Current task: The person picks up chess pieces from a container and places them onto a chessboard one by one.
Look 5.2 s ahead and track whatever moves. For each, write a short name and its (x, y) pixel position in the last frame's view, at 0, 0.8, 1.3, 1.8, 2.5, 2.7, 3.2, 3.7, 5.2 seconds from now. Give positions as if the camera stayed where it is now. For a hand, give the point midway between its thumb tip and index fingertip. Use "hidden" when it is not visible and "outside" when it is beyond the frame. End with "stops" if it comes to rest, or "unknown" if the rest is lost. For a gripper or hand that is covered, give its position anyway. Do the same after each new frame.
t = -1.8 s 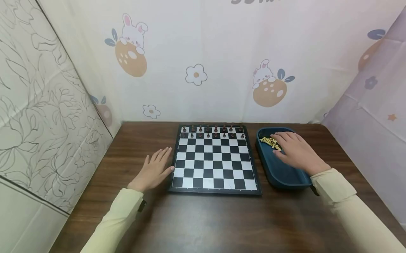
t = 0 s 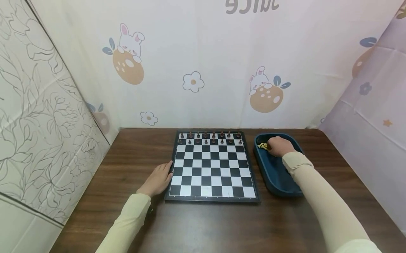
cream chess piece: hidden hidden hidden hidden hidden hidden (270, 147) (257, 153) (231, 169)
right hand: (277, 152) (277, 151) (278, 151) (279, 149) (279, 148) (277, 149) (275, 150) (266, 152) (238, 169)

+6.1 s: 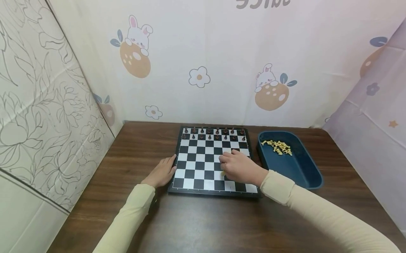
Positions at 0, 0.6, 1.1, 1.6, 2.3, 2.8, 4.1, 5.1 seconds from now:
cream chess piece: (223, 174) (221, 181) stops
right hand: (230, 173) (226, 180) (225, 182) (227, 179) (243, 168) (254, 159) (278, 152) (287, 152)

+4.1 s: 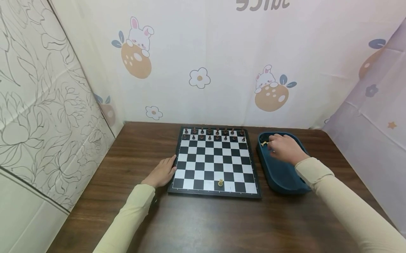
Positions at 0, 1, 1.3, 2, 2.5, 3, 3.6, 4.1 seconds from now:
right hand: (277, 153) (287, 152) (286, 153) (286, 153) (286, 154) (285, 153) (286, 152) (288, 152)

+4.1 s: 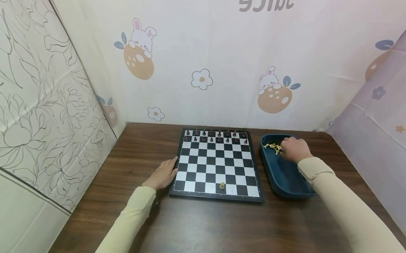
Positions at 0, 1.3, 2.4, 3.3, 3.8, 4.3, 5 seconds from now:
cream chess piece: hidden (272, 153) (261, 161) (251, 175) (246, 183) (244, 189) hidden
right hand: (291, 155) (283, 156) (272, 162) (259, 175) (253, 183) (250, 189) (246, 186)

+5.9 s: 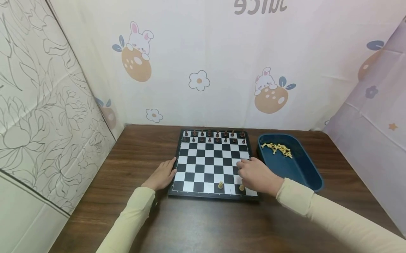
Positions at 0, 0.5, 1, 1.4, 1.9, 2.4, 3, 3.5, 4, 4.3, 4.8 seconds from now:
right hand: (248, 180) (256, 169) (264, 163) (272, 158) (279, 154) (284, 153) (287, 152) (283, 152) stops

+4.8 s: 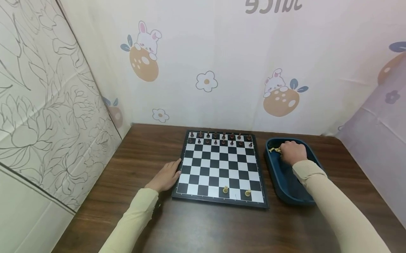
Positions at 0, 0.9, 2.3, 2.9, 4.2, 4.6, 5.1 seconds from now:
cream chess piece: hidden hidden (277, 161) (276, 163) (257, 183) (256, 185) (255, 185)
right hand: (290, 155) (292, 157) (286, 162) (285, 163) (264, 182) (263, 184) (262, 185)

